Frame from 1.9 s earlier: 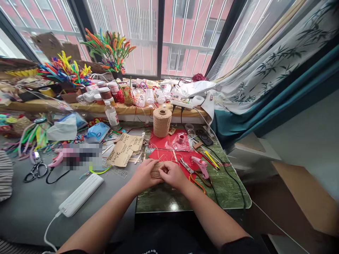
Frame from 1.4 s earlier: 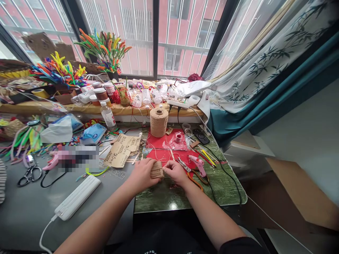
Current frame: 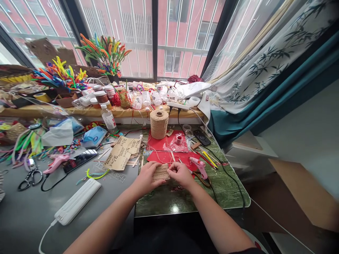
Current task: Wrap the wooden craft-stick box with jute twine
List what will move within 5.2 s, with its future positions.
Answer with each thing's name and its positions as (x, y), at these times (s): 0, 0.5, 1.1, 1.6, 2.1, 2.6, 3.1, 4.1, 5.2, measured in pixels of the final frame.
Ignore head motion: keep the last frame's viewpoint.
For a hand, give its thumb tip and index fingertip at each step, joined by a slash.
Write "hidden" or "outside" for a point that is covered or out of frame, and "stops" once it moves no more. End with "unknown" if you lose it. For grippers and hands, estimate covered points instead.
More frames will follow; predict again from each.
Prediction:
twine-wrapped craft-stick box: (160, 173) (164, 172) (161, 171) (154, 173) (157, 173) (161, 173) stops
jute twine strand: (168, 169) (170, 168) (166, 169) (156, 173) (166, 169) (168, 170) stops
left hand: (164, 181)/(162, 166) (169, 182)/(167, 165) (162, 179)/(156, 163) (159, 182)/(155, 166) (159, 182)/(156, 166) (166, 182)/(164, 165) (166, 182)/(163, 167) (162, 182)/(160, 166) (167, 182)/(164, 165)
right hand: (168, 171)/(170, 173) (169, 170)/(172, 171) (166, 170)/(168, 173) (158, 174)/(160, 178) (166, 171)/(169, 172) (168, 173)/(170, 175) (167, 171)/(170, 173) (167, 172)/(169, 174) (169, 173)/(170, 175)

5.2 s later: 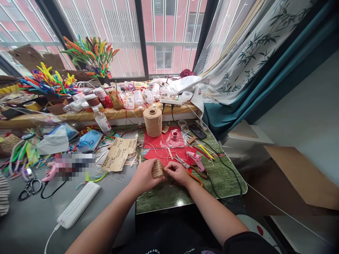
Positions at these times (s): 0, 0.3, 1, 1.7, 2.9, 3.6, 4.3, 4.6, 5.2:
twine-wrapped craft-stick box: (157, 169) (156, 170) (153, 172) (156, 170) (160, 173) (162, 172) (156, 171) (152, 174) (150, 177)
jute twine strand: (164, 168) (166, 166) (164, 167) (164, 167) (166, 169) (168, 168) (163, 168) (160, 170) (156, 174)
left hand: (164, 178)/(159, 162) (157, 177)/(150, 163) (156, 180)/(152, 159) (158, 179)/(152, 161) (166, 182)/(162, 164) (168, 182)/(163, 165) (162, 179)/(154, 161) (155, 185)/(146, 166) (154, 187)/(149, 169)
right hand: (165, 169)/(166, 171) (166, 168)/(167, 170) (163, 168)/(166, 171) (164, 169)/(165, 171) (166, 172)/(168, 174) (169, 170)/(171, 172) (164, 170)/(165, 172) (160, 172)/(163, 174) (156, 176)/(159, 178)

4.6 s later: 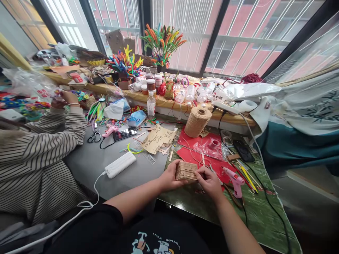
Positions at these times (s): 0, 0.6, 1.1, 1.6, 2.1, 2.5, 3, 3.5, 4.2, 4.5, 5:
twine-wrapped craft-stick box: (186, 171) (185, 173) (186, 173) (184, 173) (185, 173) (186, 173) (189, 173) (189, 173) (188, 175) (189, 175) (192, 179)
left hand: (187, 184)/(182, 161) (186, 185)/(186, 166) (185, 183)/(187, 165) (174, 174)/(180, 163) (176, 173)/(179, 163) (177, 170)/(180, 163) (190, 183)/(194, 163) (187, 180)/(183, 161) (188, 186)/(191, 168) (189, 185)/(191, 168) (194, 188)/(197, 168)
right hand: (197, 174)/(197, 177) (192, 175)/(193, 179) (197, 176)/(198, 180) (196, 175)/(198, 178) (196, 174)/(197, 177) (197, 174)/(198, 177) (196, 175)/(196, 178) (201, 177)/(198, 177) (197, 180)/(195, 181) (200, 181)/(198, 181) (196, 179)/(195, 182)

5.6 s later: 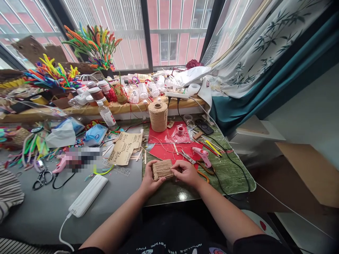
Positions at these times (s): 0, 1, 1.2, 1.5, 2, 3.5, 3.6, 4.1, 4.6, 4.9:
twine-wrapped craft-stick box: (163, 169) (162, 171) (161, 172) (165, 171) (162, 174) (165, 175) (164, 175) (165, 175) (157, 169) (155, 170)
jute twine strand: (172, 168) (173, 166) (171, 167) (170, 170) (167, 172) (170, 170) (169, 170) (169, 173) (162, 168) (159, 169)
left hand: (165, 177)/(157, 162) (162, 175)/(156, 164) (165, 175)/(159, 163) (168, 172)/(167, 163) (169, 178)/(165, 168) (165, 170)/(168, 165) (165, 169)/(167, 165) (168, 183)/(167, 163) (160, 177)/(154, 161) (159, 180)/(155, 159)
right hand: (172, 171)/(172, 171) (172, 168)/(174, 170) (170, 170)/(172, 171) (167, 172)/(170, 173) (167, 177)/(170, 175) (168, 172)/(169, 174) (168, 171)/(169, 174) (167, 175)/(168, 177) (164, 170)/(164, 172) (159, 171)/(161, 175)

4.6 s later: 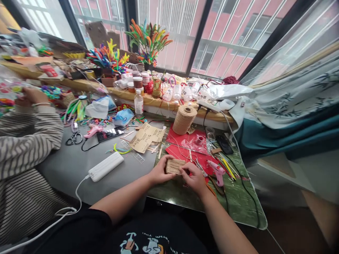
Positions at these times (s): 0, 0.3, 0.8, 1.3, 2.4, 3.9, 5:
twine-wrapped craft-stick box: (175, 167) (174, 167) (178, 167) (179, 166) (183, 166) stops
jute twine strand: (181, 168) (178, 167) (187, 167) (190, 168) stops
left hand: (176, 175)/(174, 158) (176, 177)/(177, 156) (181, 178)/(182, 160) (182, 176)/(182, 160) (187, 175)/(187, 158) (187, 175)/(189, 160) (186, 179)/(187, 160)
right hand: (182, 170)/(181, 172) (178, 169)/(178, 173) (187, 168)/(187, 172) (189, 170)/(189, 173) stops

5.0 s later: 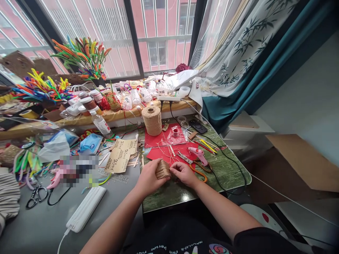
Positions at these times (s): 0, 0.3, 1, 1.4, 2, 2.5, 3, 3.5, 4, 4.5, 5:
jute twine strand: (171, 168) (170, 167) (165, 169) (169, 168) (169, 167) (162, 170) (163, 172) (168, 168) (168, 167) (167, 168) (160, 170)
left hand: (168, 179)/(164, 161) (163, 180)/(155, 164) (165, 180)/(161, 162) (164, 178)/(161, 164) (170, 177)/(168, 160) (162, 177)/(154, 161) (157, 180)/(152, 167) (153, 176)/(153, 169) (171, 178)/(167, 160) (167, 178)/(160, 161) (152, 173)/(154, 164)
right hand: (170, 169)/(171, 171) (170, 169)/(170, 171) (165, 172)/(167, 173) (169, 170)/(172, 172) (169, 169)/(171, 171) (162, 172)/(163, 172) (164, 173)/(165, 176) (167, 169)/(170, 171) (167, 167)/(171, 168) (167, 170)/(169, 172) (161, 172)/(164, 175)

